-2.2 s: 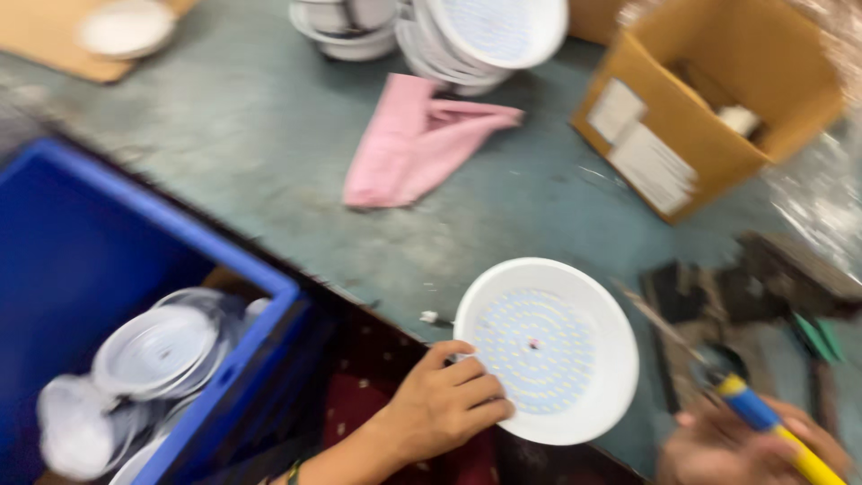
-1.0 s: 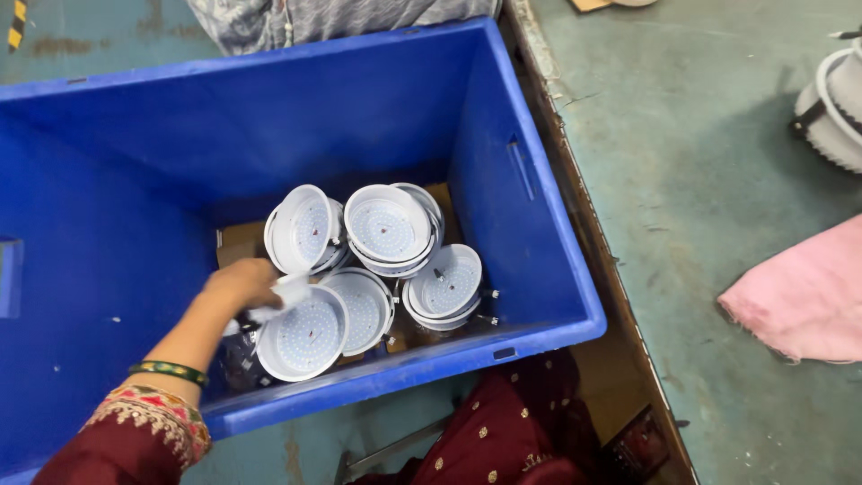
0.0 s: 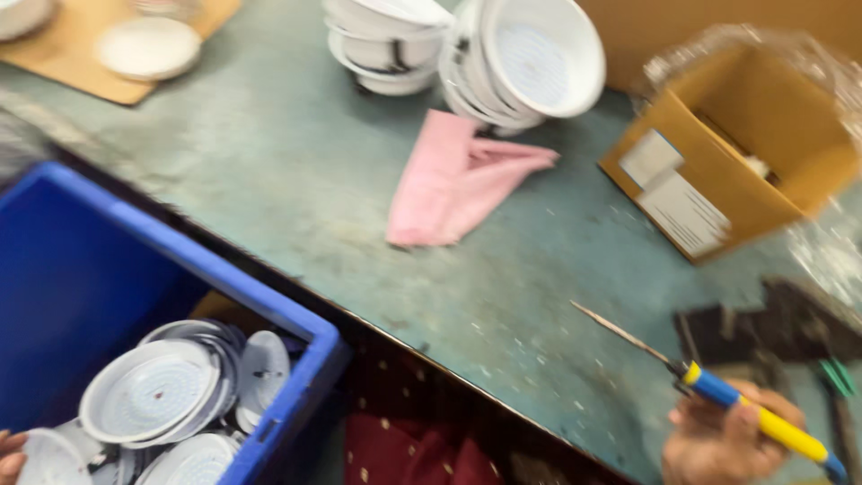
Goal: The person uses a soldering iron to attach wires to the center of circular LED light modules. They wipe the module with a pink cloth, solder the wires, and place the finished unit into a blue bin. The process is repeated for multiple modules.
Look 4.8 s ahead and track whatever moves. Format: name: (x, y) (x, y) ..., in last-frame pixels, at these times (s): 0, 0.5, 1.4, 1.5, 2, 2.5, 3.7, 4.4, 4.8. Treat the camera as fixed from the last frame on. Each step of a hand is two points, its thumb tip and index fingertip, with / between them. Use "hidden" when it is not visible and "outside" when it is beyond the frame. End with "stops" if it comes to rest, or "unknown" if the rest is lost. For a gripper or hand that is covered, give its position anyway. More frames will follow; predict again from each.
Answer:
white round LED module: (541, 54) (541, 54) (541, 54) (541, 54) (541, 54) (612, 32) (638, 321) stops
pink cloth: (455, 178) (455, 178) (455, 178) (455, 178) (455, 178) (455, 178) (523, 260) (522, 255) (533, 255)
yellow and blue soldering iron: (703, 383) (704, 417) (691, 405) (689, 406) (663, 392) (694, 396) (725, 417) stops
right hand: (750, 409)/(741, 403) (759, 450)/(737, 440) (741, 439)/(725, 432) (738, 440)/(725, 433) (705, 423)/(704, 405) (743, 435)/(735, 423) (785, 463)/(753, 447) (784, 453)/(751, 438) (788, 454)/(755, 439)

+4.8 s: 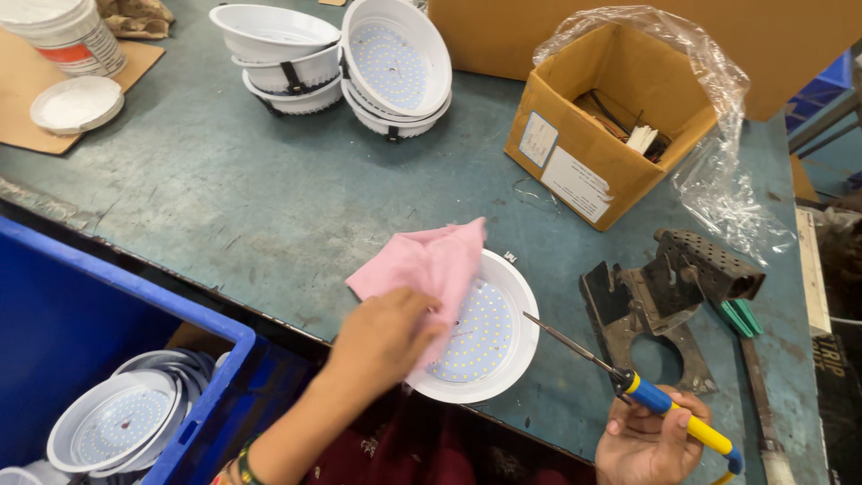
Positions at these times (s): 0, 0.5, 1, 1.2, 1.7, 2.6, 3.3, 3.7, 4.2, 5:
pink cloth: (424, 276) (437, 262) (434, 265) (431, 257) (370, 233) (391, 257) stops
left hand: (437, 319)/(429, 302) (441, 306)/(440, 302) (446, 309)/(442, 306) (399, 277)/(398, 272) (357, 266)/(352, 239) (450, 315)/(443, 315) (433, 312)/(447, 310) (450, 313)/(451, 310) (435, 314)/(435, 310) (456, 326)/(450, 319)

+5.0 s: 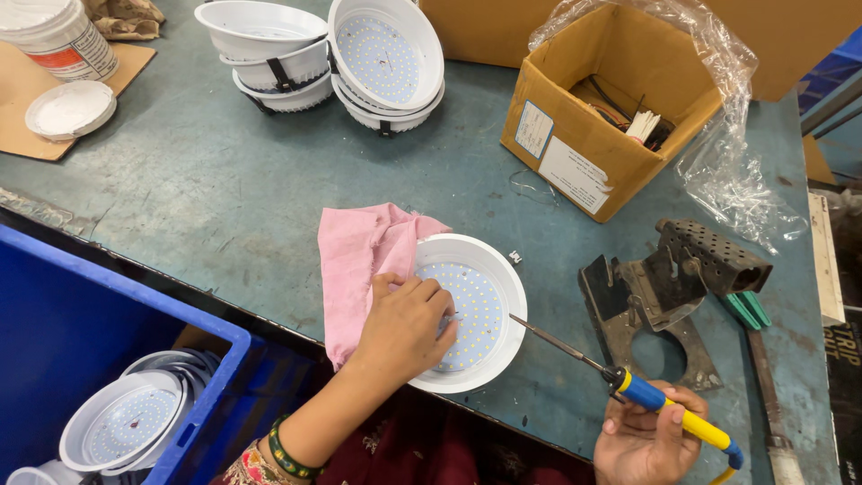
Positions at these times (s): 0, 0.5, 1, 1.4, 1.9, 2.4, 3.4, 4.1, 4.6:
white round LED module: (448, 313) (451, 312) (473, 382) (480, 378) (474, 377) (459, 344) stops
yellow and blue soldering iron: (633, 387) (662, 389) (690, 399) (674, 393) (675, 386) (675, 388) (667, 385) (652, 391) (590, 386)
left hand: (450, 322)/(443, 315) (447, 308)/(444, 305) (467, 375)/(465, 364) (477, 371)/(477, 363) (445, 462)/(461, 440) (400, 407)/(413, 378) (456, 344)/(462, 337) (453, 341)/(449, 340) (452, 345)/(448, 341)
right hand: (684, 410)/(663, 404) (717, 427)/(693, 415) (742, 436)/(718, 424) (730, 423)/(712, 414) (732, 419)/(705, 406) (735, 421)/(704, 411) (720, 416)/(697, 409) (713, 417)/(700, 399) (635, 406)/(642, 394)

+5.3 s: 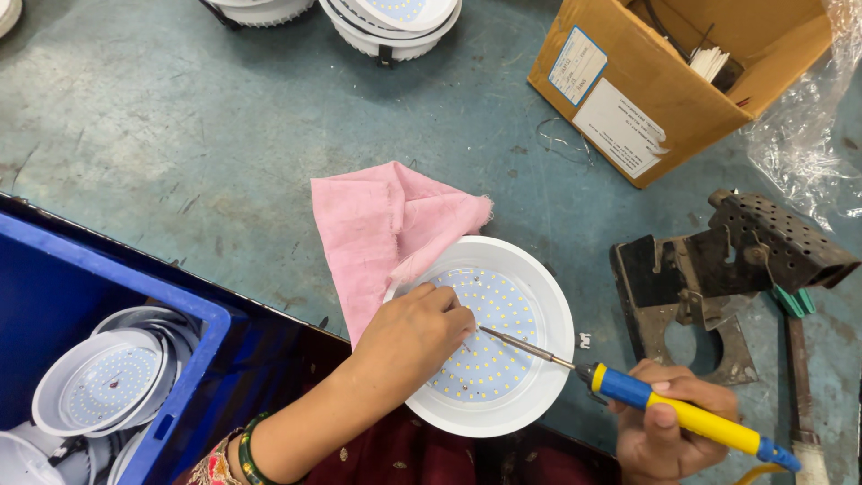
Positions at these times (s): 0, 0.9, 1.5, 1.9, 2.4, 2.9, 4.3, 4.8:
white round LED module: (477, 335) (477, 335) (477, 335) (477, 335) (477, 335) (477, 335) (478, 344) (546, 327)
yellow and blue soldering iron: (610, 383) (607, 382) (607, 383) (606, 382) (604, 381) (604, 381) (707, 381) (761, 376)
left hand: (463, 334)/(457, 329) (459, 332)/(459, 324) (464, 331)/(457, 323) (468, 327)/(456, 322) (467, 329)/(458, 323) (467, 329)/(458, 324) (406, 427)/(403, 400) (531, 338)/(528, 297)
right hand: (663, 407)/(666, 390) (657, 407)/(663, 387) (659, 404)/(663, 386) (656, 405)/(662, 386) (654, 402)/(659, 385) (654, 403)/(658, 385) (789, 422)/(749, 392) (829, 437)/(800, 401)

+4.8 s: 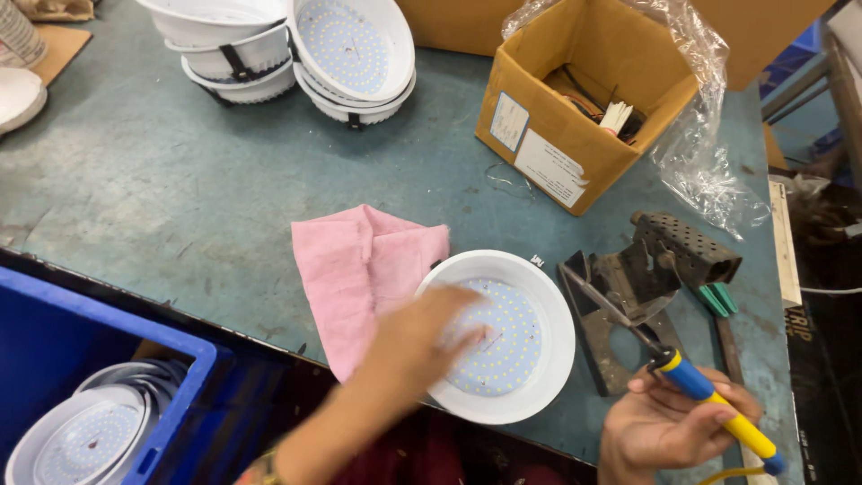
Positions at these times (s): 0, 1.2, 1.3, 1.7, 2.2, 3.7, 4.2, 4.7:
white round LED module: (492, 337) (474, 360) (471, 354) stops
yellow and blue soldering iron: (679, 369) (660, 367) (660, 368) (661, 368) (661, 369) (651, 362) stops
left hand: (480, 347)/(476, 312) (486, 376)/(468, 354) (480, 361)/(464, 337) (472, 354)/(452, 342) (457, 337)/(453, 333) (455, 346)/(450, 341) (458, 360)/(449, 347) (462, 352)/(451, 342)
right hand: (731, 412)/(714, 388) (718, 402)/(697, 382) (720, 402)/(697, 383) (720, 403)/(693, 385) (717, 402)/(691, 387) (707, 394)/(682, 380) stops

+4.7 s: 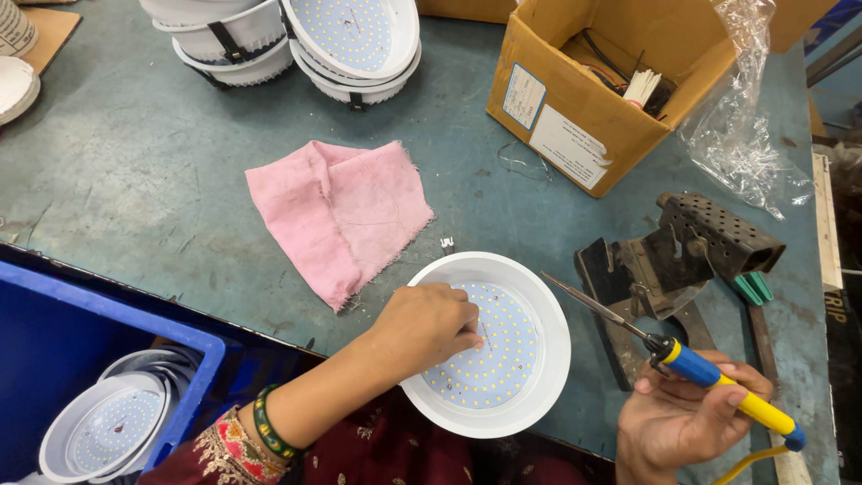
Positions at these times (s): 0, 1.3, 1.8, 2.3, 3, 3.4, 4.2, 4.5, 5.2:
yellow and blue soldering iron: (681, 358) (615, 397) (604, 393) (597, 392) (594, 392) (593, 392) (591, 408) (595, 398) (592, 401)
right hand: (739, 397)/(715, 380) (676, 410)/(670, 398) (656, 408)/(657, 399) (648, 409)/(651, 399) (641, 405)/(648, 396) (641, 406)/(646, 396) (637, 429)/(654, 415) (646, 411)/(652, 406) (639, 418)/(649, 407)

